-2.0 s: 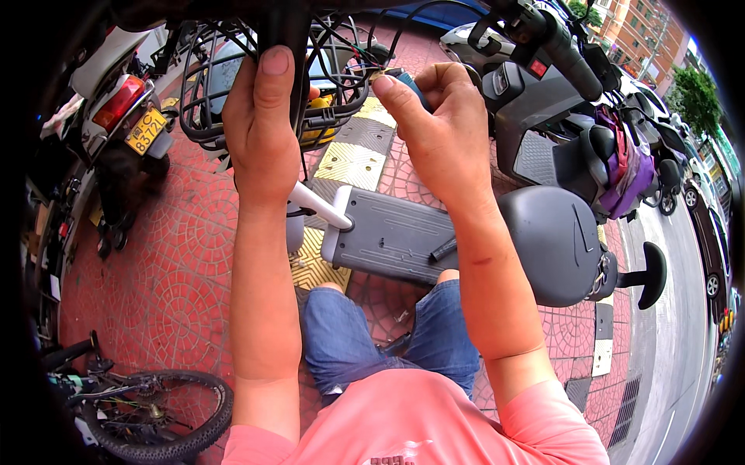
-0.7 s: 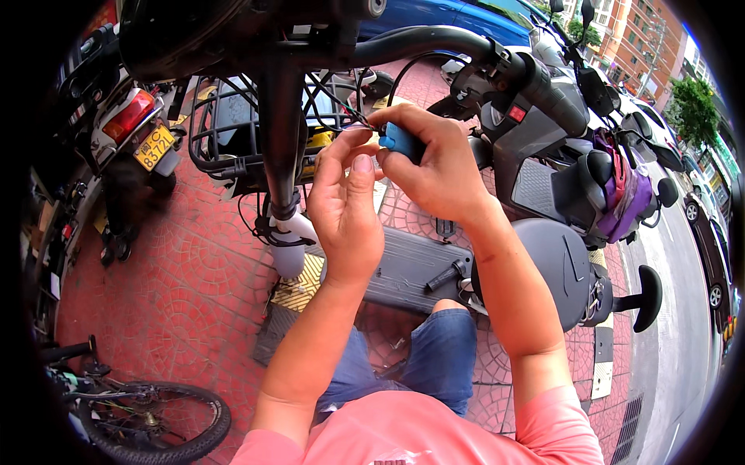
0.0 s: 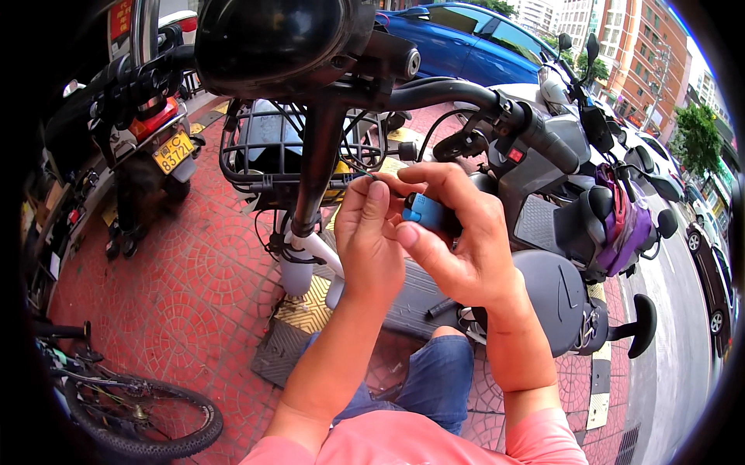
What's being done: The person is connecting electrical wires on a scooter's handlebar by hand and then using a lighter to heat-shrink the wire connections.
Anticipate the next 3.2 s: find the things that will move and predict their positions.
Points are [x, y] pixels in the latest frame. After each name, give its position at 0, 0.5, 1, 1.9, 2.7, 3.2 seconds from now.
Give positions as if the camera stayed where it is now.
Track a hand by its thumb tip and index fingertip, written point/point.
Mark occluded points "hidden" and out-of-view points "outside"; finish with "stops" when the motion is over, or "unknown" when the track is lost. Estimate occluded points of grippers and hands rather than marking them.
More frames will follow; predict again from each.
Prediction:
blue lighter: [427, 213] [414, 184] [397, 177] [402, 186] [469, 240] [558, 281]
left hand: [373, 181]/[385, 176] [359, 188]/[356, 182] [360, 196]/[361, 182] [362, 198]/[363, 182] [332, 167]/[371, 163] [369, 166]/[383, 156]
right hand: [409, 224]/[414, 175] [394, 195]/[415, 171] [390, 190]/[407, 164] [388, 194]/[415, 174] [453, 253]/[467, 220] [554, 283]/[563, 274]

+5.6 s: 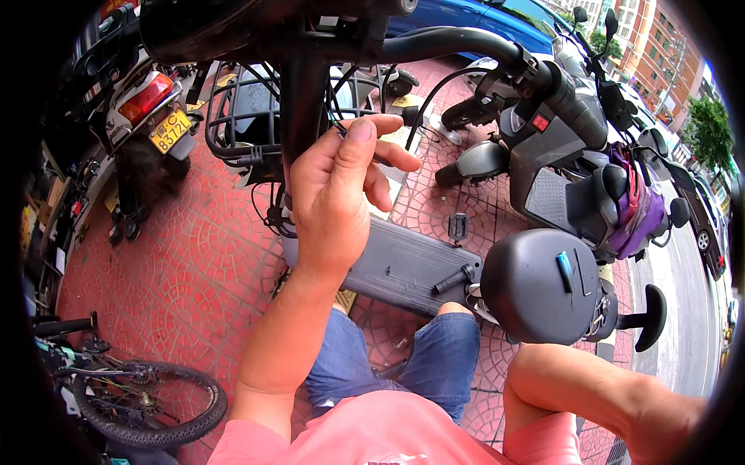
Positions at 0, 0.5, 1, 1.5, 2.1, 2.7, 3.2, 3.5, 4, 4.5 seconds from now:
left hand: [356, 122]/[395, 128] [375, 149]/[408, 156] [385, 187]/[392, 196] unknown

